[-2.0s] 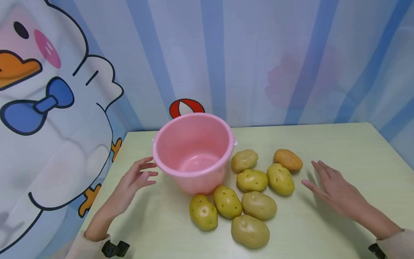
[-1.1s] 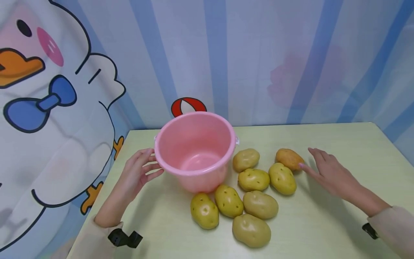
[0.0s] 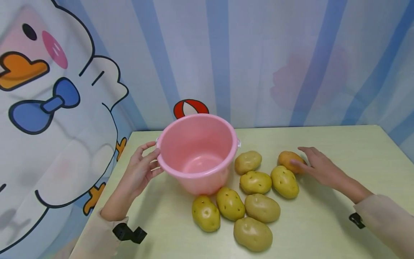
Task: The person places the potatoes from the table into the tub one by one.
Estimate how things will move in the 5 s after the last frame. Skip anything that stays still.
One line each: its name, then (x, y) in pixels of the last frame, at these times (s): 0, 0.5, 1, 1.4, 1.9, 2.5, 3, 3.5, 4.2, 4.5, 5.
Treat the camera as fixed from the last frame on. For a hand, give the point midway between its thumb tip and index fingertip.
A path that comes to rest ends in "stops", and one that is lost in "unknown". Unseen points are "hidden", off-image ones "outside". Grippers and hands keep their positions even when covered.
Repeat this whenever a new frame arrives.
small orange-brown potato: (292, 162) (292, 162) (292, 162) (291, 162) (291, 162) (293, 161) (294, 160) (296, 156) (295, 150) (294, 149) (291, 146)
right hand: (288, 152) (284, 154) (282, 154) (280, 154) (279, 154) (282, 154) (282, 152) (284, 149) (283, 144) (281, 142) (279, 139)

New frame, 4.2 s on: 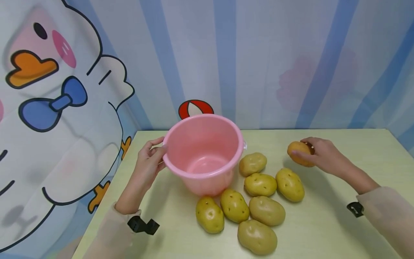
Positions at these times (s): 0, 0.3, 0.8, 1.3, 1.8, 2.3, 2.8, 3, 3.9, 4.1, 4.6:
small orange-brown potato: (301, 153) (300, 152) (297, 149) (297, 144) (292, 138) (287, 134) (283, 130) (280, 129) (256, 122) (250, 122) (235, 125)
right hand: (288, 146) (287, 144) (284, 142) (284, 137) (279, 132) (274, 128) (270, 124) (267, 123) (245, 117) (239, 119) (225, 123)

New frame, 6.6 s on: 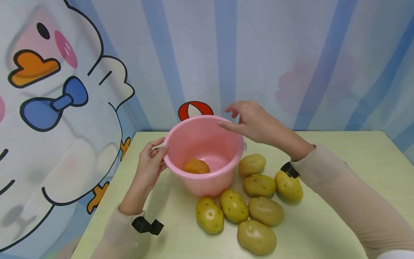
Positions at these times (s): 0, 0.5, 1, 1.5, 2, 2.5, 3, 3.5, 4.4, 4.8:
right hand: (221, 120) (229, 121) (238, 122) (246, 125) (253, 131) (262, 139) (269, 149) (273, 157) (275, 167) (274, 170)

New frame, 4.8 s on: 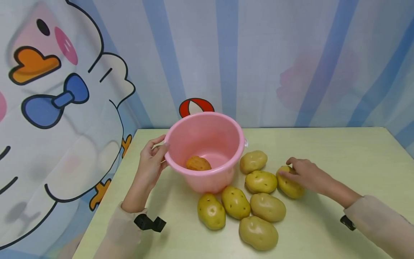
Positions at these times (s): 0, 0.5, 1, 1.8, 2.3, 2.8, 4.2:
yellow spotted potato: (290, 183) (291, 183) (291, 183) (292, 183) (293, 182) (294, 182) (301, 176)

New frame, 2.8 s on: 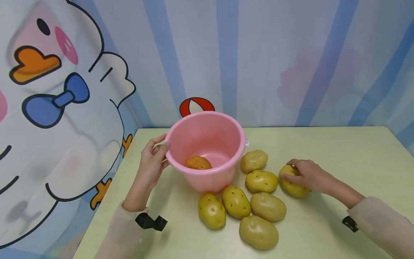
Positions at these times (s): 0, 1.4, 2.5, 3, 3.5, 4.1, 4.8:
yellow spotted potato: (294, 181) (301, 175) (306, 168) (303, 163) (300, 158) (297, 147) (293, 139)
right hand: (277, 168) (282, 162) (286, 156) (283, 153) (280, 147) (277, 137) (273, 130)

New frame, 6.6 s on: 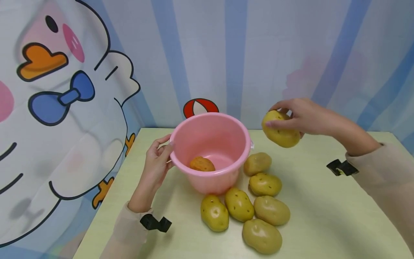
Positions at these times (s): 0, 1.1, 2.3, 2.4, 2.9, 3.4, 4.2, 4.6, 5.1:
yellow spotted potato: (281, 129) (258, 125) (231, 125) (230, 125) (226, 127) (220, 165) stops
right hand: (262, 121) (240, 120) (215, 121) (214, 121) (212, 119) (216, 118) (226, 117) (232, 117) (240, 117)

